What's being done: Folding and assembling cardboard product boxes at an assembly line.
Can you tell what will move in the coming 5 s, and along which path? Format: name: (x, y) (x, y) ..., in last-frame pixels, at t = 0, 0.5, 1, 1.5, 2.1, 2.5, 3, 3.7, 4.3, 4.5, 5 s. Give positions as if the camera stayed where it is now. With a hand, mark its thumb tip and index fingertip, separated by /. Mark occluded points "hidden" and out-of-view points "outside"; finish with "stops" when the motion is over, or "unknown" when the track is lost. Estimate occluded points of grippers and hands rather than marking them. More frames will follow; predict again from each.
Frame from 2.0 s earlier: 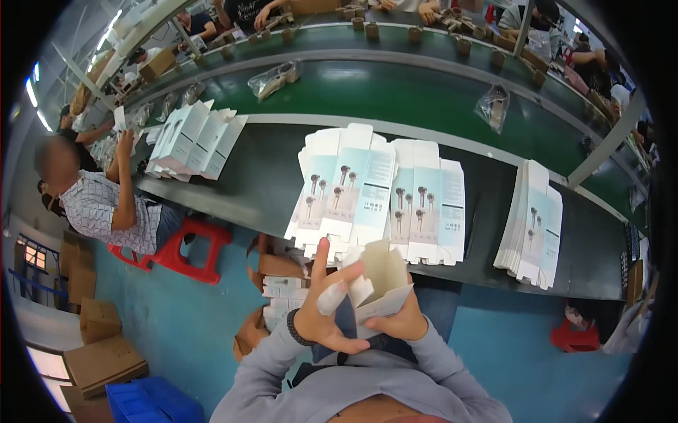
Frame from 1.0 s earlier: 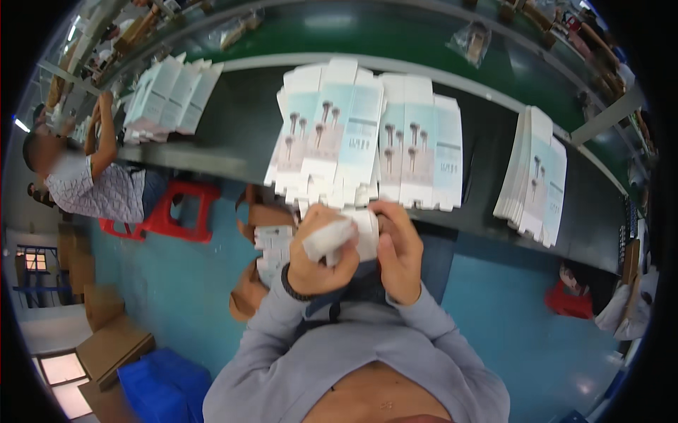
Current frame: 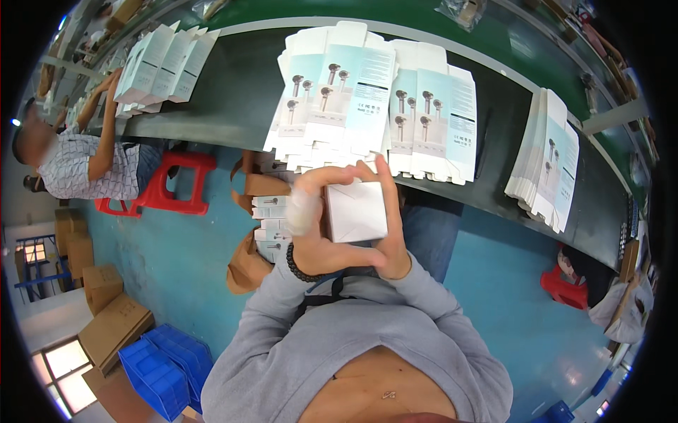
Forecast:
white and teal product box: (356, 211) (196, 154) (203, 73) stops
white and teal product box: hidden hidden hidden hidden (375, 114) (419, 115) (349, 109) (334, 103) (313, 102) (320, 107) (329, 104)
small stack of flat box blanks: (432, 113) (432, 113) (432, 113) (432, 113) (432, 113) (432, 113) (432, 113) (432, 113) (432, 113) (432, 113) (448, 120)
left hand: (387, 268)/(332, 178) (149, 203)/(114, 156) (197, 105)/(168, 110) (275, 131)/(254, 99) (300, 173)/(268, 131) (362, 185)/(333, 113) (294, 152)/(259, 123) (269, 144)/(245, 121) (307, 123)/(278, 92) (311, 125)/(285, 92) (322, 125)/(297, 90)
right hand: (383, 226)/(375, 162) (441, 301)/(458, 262) outside (341, 189)/(340, 132) (378, 186)/(370, 165) (446, 174)/(448, 157) (374, 190)/(365, 173) (365, 153)/(378, 110) (337, 124)/(349, 86) (373, 107)/(386, 78) (461, 102)/(485, 93)

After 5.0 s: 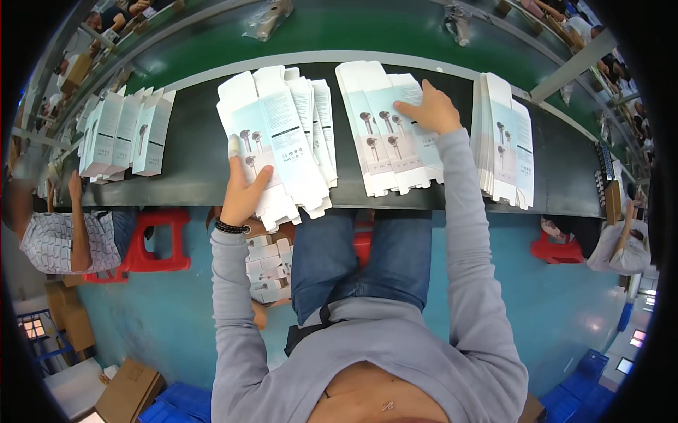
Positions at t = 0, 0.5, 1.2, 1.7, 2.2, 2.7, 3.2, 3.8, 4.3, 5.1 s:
white and teal product box: (271, 146) (284, 142) (281, 140) (297, 135) (337, 127) (334, 140) (373, 247) (372, 252) (384, 242) (397, 220)
small stack of flat box blanks: (390, 129) (377, 130) (372, 130) (584, 161) (549, 174) stops
large stack of flat box blanks: (281, 146) (290, 142) (346, 130) stops
left hand: (269, 168)/(240, 138) (289, 167)/(255, 139) (283, 166)/(253, 139) (295, 162)/(264, 132) (330, 156)/(299, 123) (314, 185)/(259, 138) (363, 271)/(317, 240) (384, 309)/(375, 224) (392, 294)/(381, 212) (362, 245)/(345, 182)
right hand: (399, 108)/(421, 92) (368, 107)/(398, 87) (371, 98)/(382, 78) (618, 153)/(618, 131) (565, 163)/(570, 157) (475, 206)/(494, 161) (426, 280)/(403, 246) (368, 286)/(384, 224) (388, 256)/(404, 214) (399, 249)/(396, 215)

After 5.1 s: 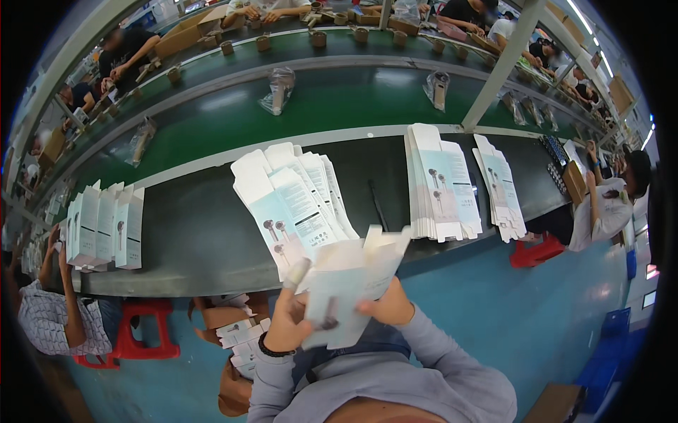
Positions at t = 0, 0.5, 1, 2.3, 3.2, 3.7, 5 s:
white and teal product box: (347, 286) (344, 271) (347, 294) (335, 319) (296, 331) (97, 244) (115, 230)
white and teal product box: (288, 215) (288, 215) (288, 215) (288, 215) (288, 215) (288, 215) (290, 311)
left hand: (320, 312)/(299, 262) (359, 312)/(323, 262) (367, 327)/(348, 278) (358, 331)/(300, 304) (327, 370)/(276, 296) (113, 281)/(85, 285) (289, 321)/(253, 291)
right hand: (355, 310)/(349, 280) (383, 297)/(376, 228) (352, 324)/(355, 263) (347, 312)/(343, 302) (314, 366)/(301, 291) (294, 294)/(282, 250) (313, 328)/(306, 285)

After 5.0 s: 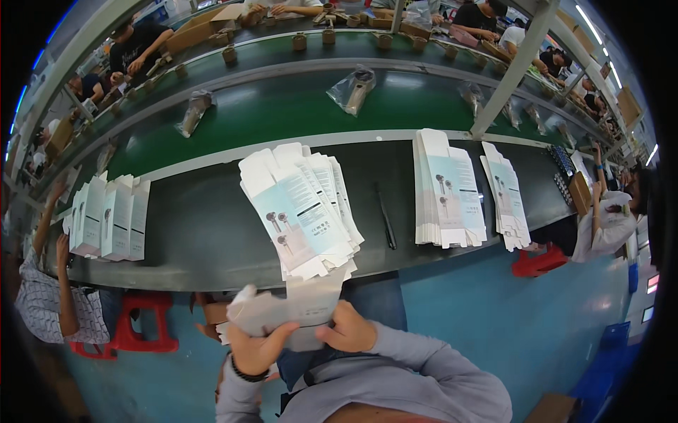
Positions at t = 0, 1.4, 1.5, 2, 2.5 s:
white and teal product box: (291, 312) (321, 318) (324, 321) (319, 325) (297, 319)
left hand: (290, 323)/(256, 292) (324, 334)/(305, 297) (322, 327)/(291, 294) (350, 354)/(269, 331) (324, 337)/(267, 282)
right hand: (314, 331)/(309, 288) (325, 340)/(319, 292) (338, 327)/(332, 293) (319, 323)/(313, 318) (315, 324)/(297, 301)

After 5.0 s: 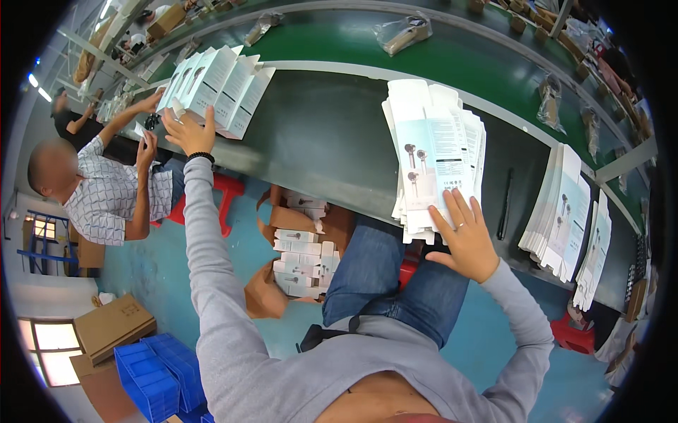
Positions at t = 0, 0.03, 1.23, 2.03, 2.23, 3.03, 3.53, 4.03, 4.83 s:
white and teal product box: (436, 162) (436, 162) (393, 236) (426, 251) (417, 248) (415, 262) (406, 264) (381, 252) (212, 95)
left hand: (215, 109)/(176, 100) (214, 108)/(175, 100) (398, 248)/(364, 193) (410, 293)/(419, 228) (416, 277)/(423, 225) (430, 314)/(423, 250) (428, 309)/(419, 245) (395, 304)/(354, 203) (213, 119)/(188, 121)
right hand: (437, 250)/(438, 208) (437, 248)/(438, 208) (409, 259)/(425, 228) (410, 282)/(441, 219) (403, 287)/(441, 223) (417, 266)/(419, 252) (415, 262)/(420, 234) (379, 286)/(413, 223) (426, 241)/(427, 209)

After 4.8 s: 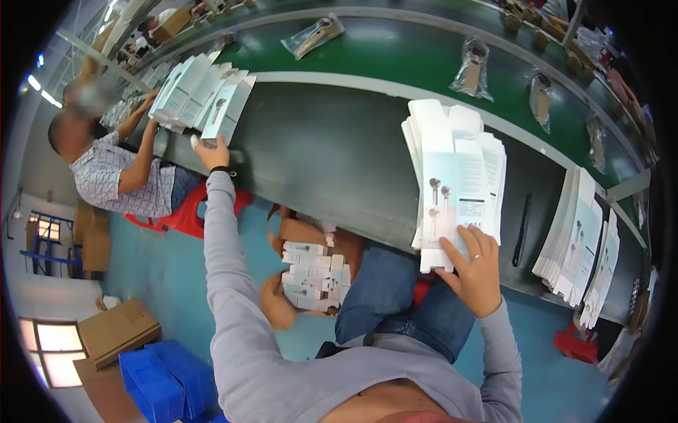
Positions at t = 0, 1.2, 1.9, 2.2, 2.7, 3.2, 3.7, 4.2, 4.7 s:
white and teal product box: (453, 196) (410, 291) (444, 284) (456, 301) (457, 309) (445, 312) (431, 302) (227, 121) (212, 101)
left hand: (227, 135)/(201, 136) (395, 306)/(387, 242) (443, 347)/(438, 264) (440, 356)/(451, 290) (453, 316)/(465, 287) (452, 355)/(461, 317) (441, 359)/(436, 281) (194, 173)/(167, 151) (207, 122)/(177, 128)
right hand: (446, 271)/(449, 240) (444, 306)/(446, 273) (512, 305)/(508, 257) (447, 327)/(473, 265) (483, 319)/(481, 289) (441, 306)/(444, 291) (413, 326)/(445, 258) (438, 277)/(459, 230) (455, 266)/(456, 241)

